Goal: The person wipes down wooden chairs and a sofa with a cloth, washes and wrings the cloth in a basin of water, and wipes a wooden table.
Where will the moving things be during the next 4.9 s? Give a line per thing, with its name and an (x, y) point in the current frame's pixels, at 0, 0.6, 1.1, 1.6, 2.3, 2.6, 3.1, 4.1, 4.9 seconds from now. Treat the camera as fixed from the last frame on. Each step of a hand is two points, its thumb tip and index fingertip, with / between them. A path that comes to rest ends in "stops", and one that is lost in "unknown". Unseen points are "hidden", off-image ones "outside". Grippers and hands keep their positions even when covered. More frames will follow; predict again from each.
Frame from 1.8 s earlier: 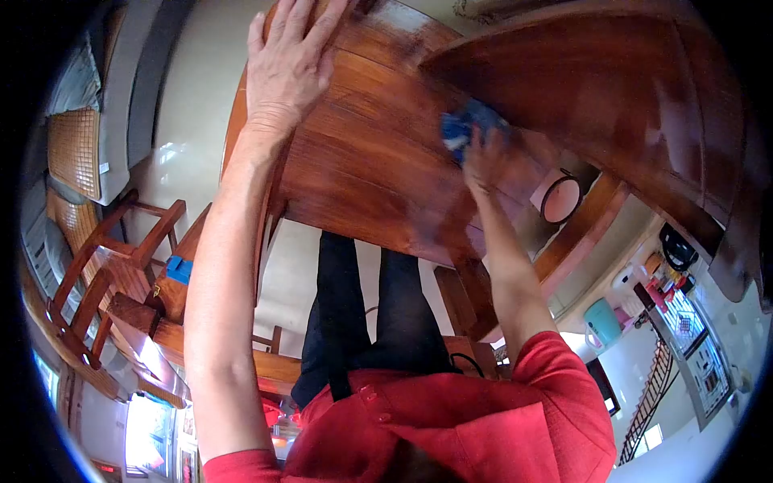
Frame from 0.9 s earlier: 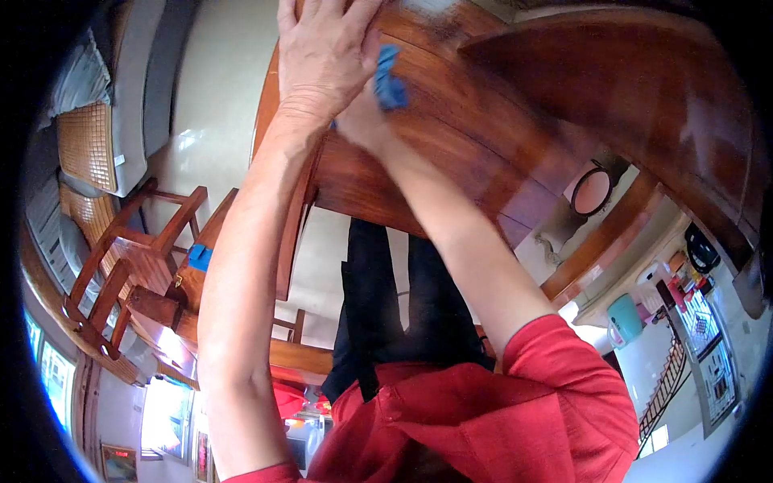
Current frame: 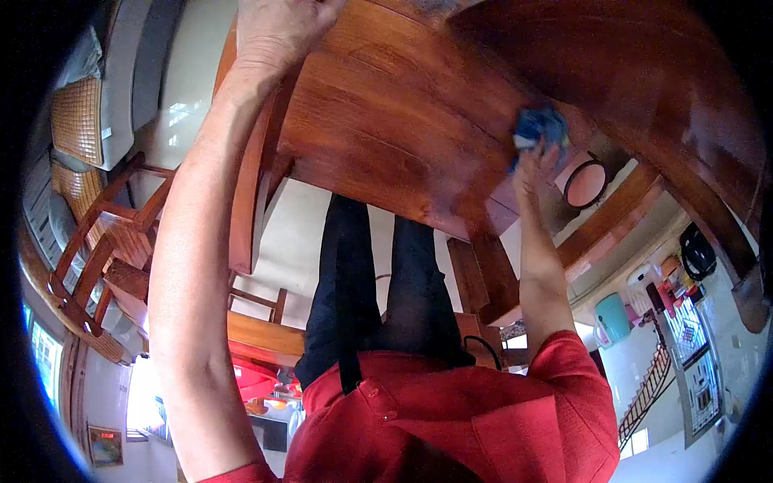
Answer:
blue cleaning cloth: (540, 135) (337, 93) (359, 177) (368, 176) (506, 123) (375, 61) (410, 1) (510, 142) (567, 145)
right hand: (525, 147)/(544, 134) (303, 116)/(293, 102) (357, 208)/(351, 203) (364, 207)/(359, 205) (483, 123)/(502, 114) (340, 78)/(331, 62) (408, 25)/(410, 3) (502, 166)/(513, 152) (551, 157)/(570, 155)

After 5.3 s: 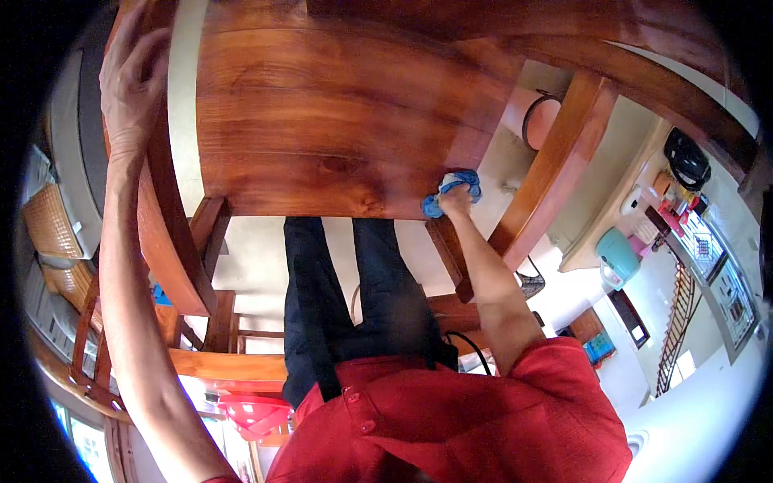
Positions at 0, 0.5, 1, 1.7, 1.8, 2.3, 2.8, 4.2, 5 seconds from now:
blue cleaning cloth: (453, 191) (498, 86) (477, 83) (270, 63) (253, 73) (348, 189) (411, 71) (483, 118) (231, 41)
left hand: (162, 41)/(165, 20) (163, 39)/(168, 19) (164, 38)/(170, 18) (150, 51)/(150, 37) (150, 51)/(148, 36) (152, 49)/(151, 37) (155, 50)/(154, 37) (164, 44)/(167, 24) (151, 50)/(149, 35)
right hand: (442, 194)/(466, 189) (492, 72)/(504, 67) (477, 83)/(483, 63) (255, 92)/(252, 70) (234, 102)/(231, 82) (361, 205)/(356, 200) (377, 80)/(392, 64) (472, 136)/(489, 130) (216, 48)/(227, 27)

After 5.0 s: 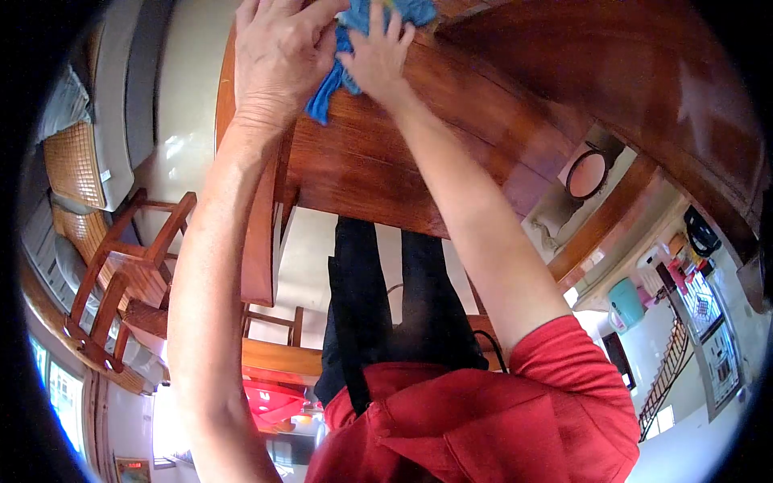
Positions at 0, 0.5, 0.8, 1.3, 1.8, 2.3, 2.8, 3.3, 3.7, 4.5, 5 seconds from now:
blue cleaning cloth: (366, 36) (346, 181) (474, 163) (596, 123) hidden hidden hidden hidden hidden (640, 209) (627, 228)
right hand: (349, 37)/(364, 19) (368, 205)/(359, 199) (501, 172)/(496, 158) (619, 128)/(621, 121) unknown

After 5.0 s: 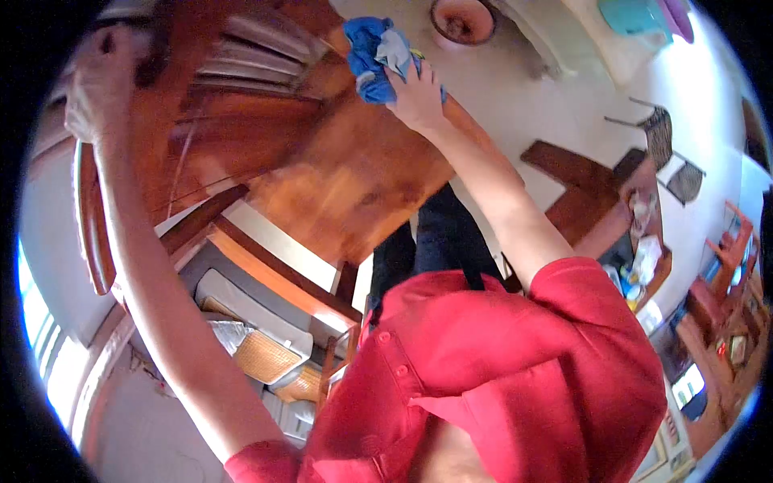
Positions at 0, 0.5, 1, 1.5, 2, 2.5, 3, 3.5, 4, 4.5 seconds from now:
blue cleaning cloth: (386, 60) (496, 164) (383, 57) (445, 127) (491, 191) (471, 193) (320, 281) (306, 303) (244, 268) (235, 258)
right hand: (389, 100)/(388, 67) (487, 198)/(506, 170) (377, 87)/(362, 55) unknown

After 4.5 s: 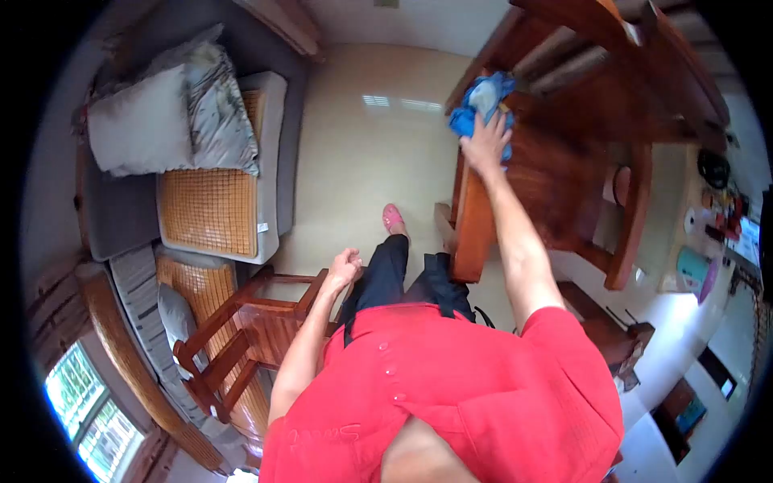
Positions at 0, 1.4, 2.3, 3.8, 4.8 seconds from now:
blue cleaning cloth: (484, 111) (475, 91) (478, 146) (207, 250) (125, 157)
left hand: (358, 261)/(357, 252) (358, 212)/(357, 205) (341, 251)/(339, 245) (200, 260)/(203, 250) (114, 150)/(118, 147)
right hand: (467, 137)/(479, 111) (462, 94)/(486, 78) (466, 178)/(492, 153) (197, 247)/(211, 243) (123, 149)/(131, 133)

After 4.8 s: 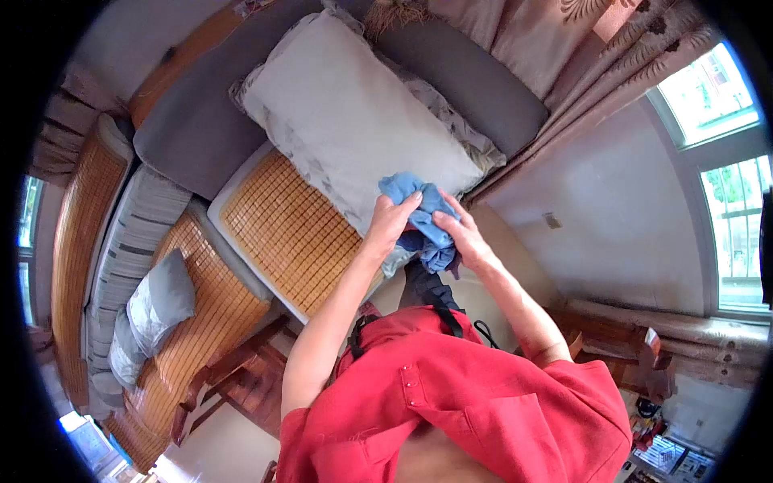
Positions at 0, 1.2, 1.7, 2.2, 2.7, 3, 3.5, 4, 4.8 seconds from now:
blue cleaning cloth: (420, 220) (443, 27) (540, 123) (443, 49) (398, 30) (465, 82) (527, 184) (358, 238) (331, 247)
left hand: (419, 193)/(421, 195) (433, 100)/(434, 101) (466, 122)/(467, 122) (458, 117)/(460, 117) (450, 118)/(450, 120) (461, 125)/(461, 127) (464, 149)/(462, 151) (316, 242)/(340, 231) (316, 255)/(305, 241)
right hand: (435, 216)/(434, 194) (438, 43)/(439, 31) (533, 140)/(540, 118) (439, 65)/(431, 52) (398, 42)/(392, 39) (470, 93)/(465, 91) (527, 182)/(522, 174) (374, 203)/(346, 224) (331, 227)/(324, 245)

